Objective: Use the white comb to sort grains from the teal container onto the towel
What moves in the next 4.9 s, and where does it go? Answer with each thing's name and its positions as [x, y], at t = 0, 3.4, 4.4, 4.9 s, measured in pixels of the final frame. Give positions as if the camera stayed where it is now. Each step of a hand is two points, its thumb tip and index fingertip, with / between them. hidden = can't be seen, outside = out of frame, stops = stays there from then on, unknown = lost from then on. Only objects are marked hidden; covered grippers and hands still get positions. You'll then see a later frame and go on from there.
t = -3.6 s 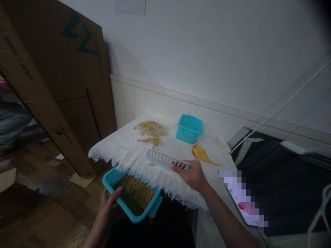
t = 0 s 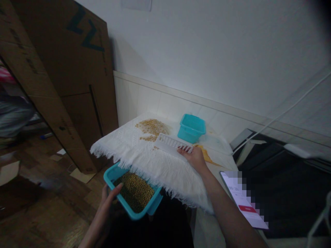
right hand: [176, 149]/[178, 150] [171, 150]/[171, 152] [175, 146]/[176, 150] [172, 146]/[173, 151]

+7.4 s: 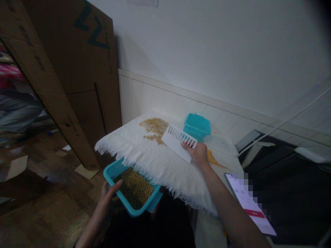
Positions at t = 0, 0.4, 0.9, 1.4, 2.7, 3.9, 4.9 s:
white plastic comb: [179, 143] [176, 143] [173, 145] [172, 147] [166, 152] [175, 148] [171, 146]
right hand: [181, 143]/[182, 145] [179, 144]/[180, 146] [176, 147]/[177, 148] [174, 149]/[175, 150] [171, 153]/[173, 153] [177, 148]/[180, 149] [173, 147]/[175, 148]

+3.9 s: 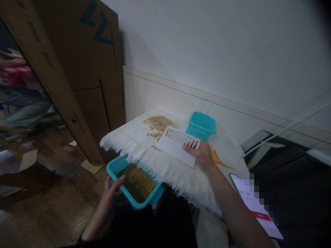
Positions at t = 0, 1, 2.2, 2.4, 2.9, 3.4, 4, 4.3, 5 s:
white plastic comb: [179, 146] [175, 144] [177, 147] [174, 146] [170, 148] [174, 146] [172, 151] [178, 146] [187, 142]
right hand: [181, 146]/[184, 147] [178, 145]/[179, 146] [179, 146]/[181, 146] [177, 147]/[179, 148] [173, 150]/[175, 150] [178, 147]/[180, 147] [177, 152]/[178, 150] [183, 147]/[184, 145] [190, 141]/[193, 141]

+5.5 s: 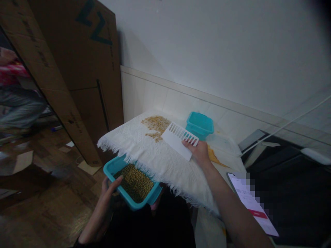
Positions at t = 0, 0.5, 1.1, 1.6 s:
white plastic comb: [180, 141] [173, 141] [166, 144] [173, 144]
right hand: [181, 141]/[184, 142] [175, 142]/[177, 143] [170, 145]/[171, 148] [175, 146]/[176, 148]

